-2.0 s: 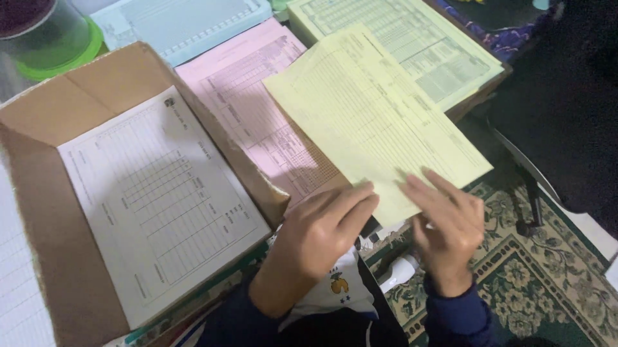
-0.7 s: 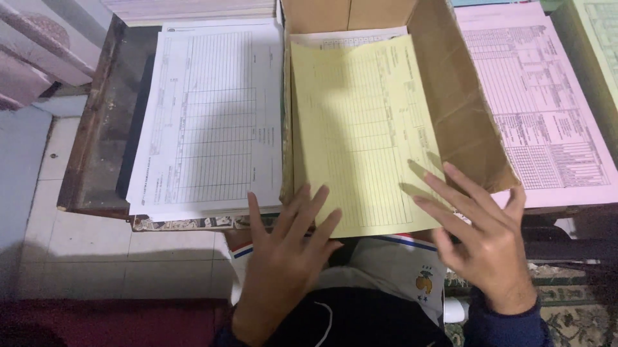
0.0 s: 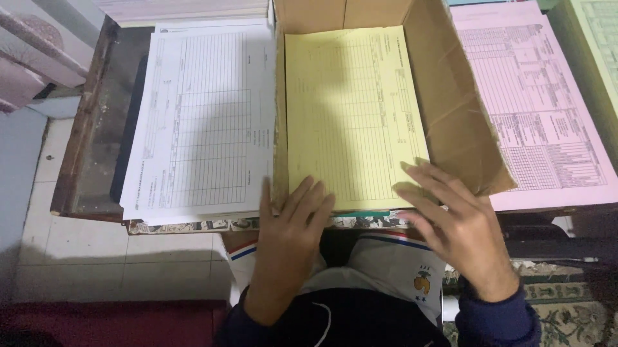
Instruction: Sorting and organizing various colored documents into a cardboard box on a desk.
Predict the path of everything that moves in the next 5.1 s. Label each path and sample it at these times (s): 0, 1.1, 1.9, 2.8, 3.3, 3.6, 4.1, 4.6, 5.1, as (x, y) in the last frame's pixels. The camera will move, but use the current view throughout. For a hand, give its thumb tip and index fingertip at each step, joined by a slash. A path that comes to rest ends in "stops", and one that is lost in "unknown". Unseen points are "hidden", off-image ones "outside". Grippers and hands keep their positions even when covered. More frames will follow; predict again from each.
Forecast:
pink form with dense tables: (529, 106) (569, 128) (569, 165) (348, 140) (342, 121) (339, 127) stops
white lined form: (205, 120) (205, 120) (205, 120) (205, 120) (205, 120) (205, 120) (205, 120) (201, 144) (258, 166)
left hand: (327, 219)/(331, 198) (585, 245)/(587, 243) (554, 342)/(541, 319) (338, 235)/(330, 207) (319, 226)/(325, 211) (243, 222)/(218, 194) (175, 224)/(174, 217) (166, 241)/(170, 237) (229, 288)/(241, 272)
right hand: (399, 216)/(400, 189) (585, 240)/(586, 228) (534, 266)/(559, 254) (384, 237)/(396, 199) (381, 219)/(387, 187) (384, 213)/(386, 208) (240, 212)/(208, 208) (229, 206)/(199, 211) (254, 278)/(245, 253)

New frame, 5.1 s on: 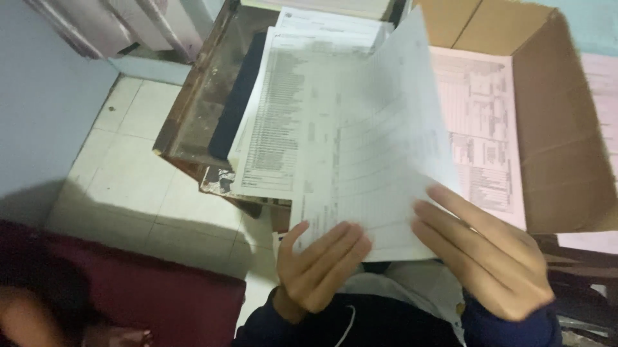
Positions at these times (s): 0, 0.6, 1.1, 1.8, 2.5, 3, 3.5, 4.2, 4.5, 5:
white lined form: (372, 154) (465, 165) (451, 154) (458, 140) stops
left hand: (360, 254)/(369, 242) (463, 253)/(473, 251) (423, 227)/(438, 216) (441, 219)/(453, 210) outside outside outside outside outside outside
right hand: (434, 243)/(414, 221) (584, 238)/(553, 251) (502, 257)/(515, 238) (540, 249)/(550, 247) outside outside outside outside outside outside

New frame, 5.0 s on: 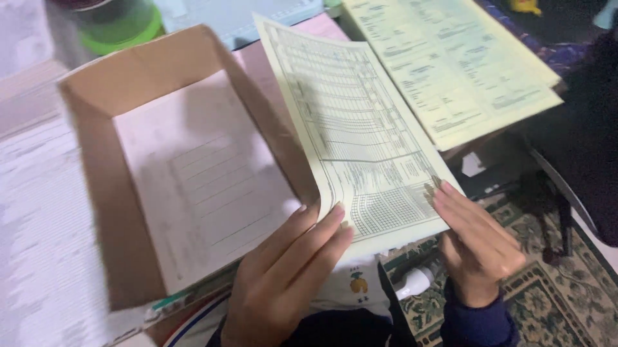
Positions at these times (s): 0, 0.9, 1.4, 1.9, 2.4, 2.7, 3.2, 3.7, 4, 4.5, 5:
yellow form with dense tables: (352, 140) (206, 186) (195, 177) (200, 180) (200, 180) (200, 180) (200, 180) (200, 180) (200, 180) hidden hidden
pink form with horizontal sections: (266, 67) (266, 67) (266, 67) (266, 67) (347, 134) (355, 137) (318, 171) (174, 215) (140, 232) (139, 205) (146, 150)
left hand: (336, 254)/(347, 231) (196, 307)/(177, 294) (195, 289)/(197, 261) (264, 270)/(269, 253) (358, 199)/(368, 195) (384, 181)/(380, 195) (345, 235)/(347, 240) (193, 310)/(183, 319) (170, 314)/(163, 314) (176, 281)/(166, 280) outside
right hand: (434, 204)/(433, 204) (288, 229)/(259, 240) (270, 249)/(255, 226) (372, 197)/(358, 167) (398, 183)/(386, 181) (406, 204)/(397, 193) (385, 213)/(382, 207) (356, 214)/(349, 221) (312, 229)/(291, 237) (257, 256)/(245, 235) (209, 272)/(209, 274)

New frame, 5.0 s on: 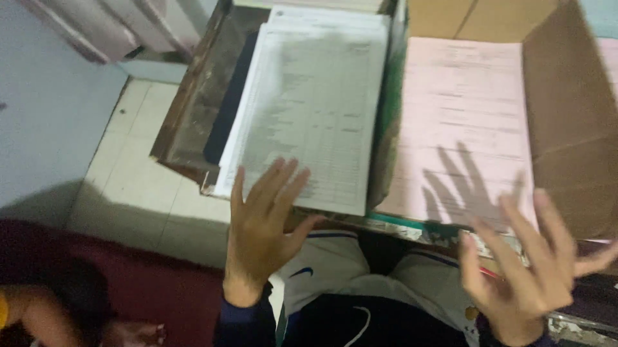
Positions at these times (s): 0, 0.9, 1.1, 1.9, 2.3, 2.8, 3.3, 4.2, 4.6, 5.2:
white checklist form: (304, 118) (342, 150) (399, 153) (466, 182) (482, 223) (473, 195) (457, 177) (436, 133) stops
left hand: (324, 214)/(306, 175) (295, 235)/(319, 219) (365, 234)/(367, 227) (470, 263)/(474, 260) (494, 309)/(493, 304) (466, 267)/(473, 262) (425, 247)/(447, 237) (458, 228)/(466, 218) outside outside
right hand: (469, 227)/(468, 229) (361, 211)/(341, 201) (421, 220)/(424, 222) (559, 261)/(580, 251) outside/(606, 286) outside/(584, 291) (555, 281)/(557, 273) (543, 262)/(558, 251) outside outside

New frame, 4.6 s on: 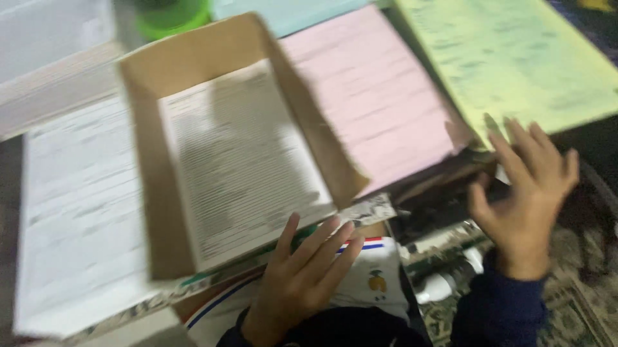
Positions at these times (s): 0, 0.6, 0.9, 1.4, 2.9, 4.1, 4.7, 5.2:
yellow four-panel form: (507, 58) (526, 40) (535, 42) (539, 60) (243, 167) (206, 176) (205, 185) (205, 185)
pink form with horizontal sections: (372, 96) (372, 96) (372, 96) (372, 96) (372, 96) (372, 96) (372, 96) (336, 115)
left hand: (352, 253)/(360, 240) (492, 184)/(506, 176) (495, 173)/(511, 156) (496, 163)/(513, 153) (235, 333)/(250, 284) (239, 268)/(243, 248) (356, 288)/(363, 272) (378, 208)/(382, 206)
right hand: (477, 181)/(490, 135) (517, 138)/(511, 132) (534, 127)/(533, 138) (525, 165)/(525, 172) (390, 212)/(379, 228) (300, 239)/(293, 227) (397, 196)/(373, 170) (408, 188)/(397, 185)

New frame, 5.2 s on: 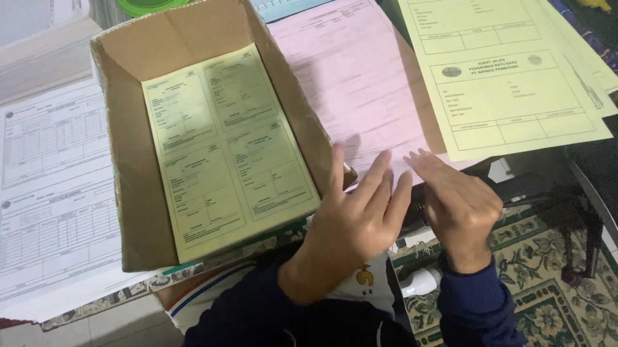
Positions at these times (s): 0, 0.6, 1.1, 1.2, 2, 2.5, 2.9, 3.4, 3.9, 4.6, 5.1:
pink form with horizontal sections: (352, 92) (392, 108) (256, 151) (237, 155) (204, 151) (196, 153) stops
white form with two tables: (56, 188) (56, 188) (56, 188) (56, 188) (56, 188) (56, 188) (56, 188) (43, 220) (103, 232) (207, 192) (241, 160)
left hand: (400, 181)/(405, 179) (456, 250)/(429, 232) (236, 298)/(241, 283) (214, 297)/(216, 277) (195, 255)/(202, 237) (135, 292)/(113, 288) (70, 298)/(29, 282) outside/(17, 344) outside (164, 341)/(178, 317) (210, 261)/(207, 251)
right hand: (423, 166)/(415, 162) (426, 203)/(429, 208) (368, 205)/(358, 211) (346, 206)/(326, 219) (275, 225)/(269, 215) (235, 231)/(234, 228) (121, 293)/(62, 297) (41, 278)/(21, 291) (83, 314)/(56, 313) (285, 256)/(277, 252) (312, 222)/(297, 230)

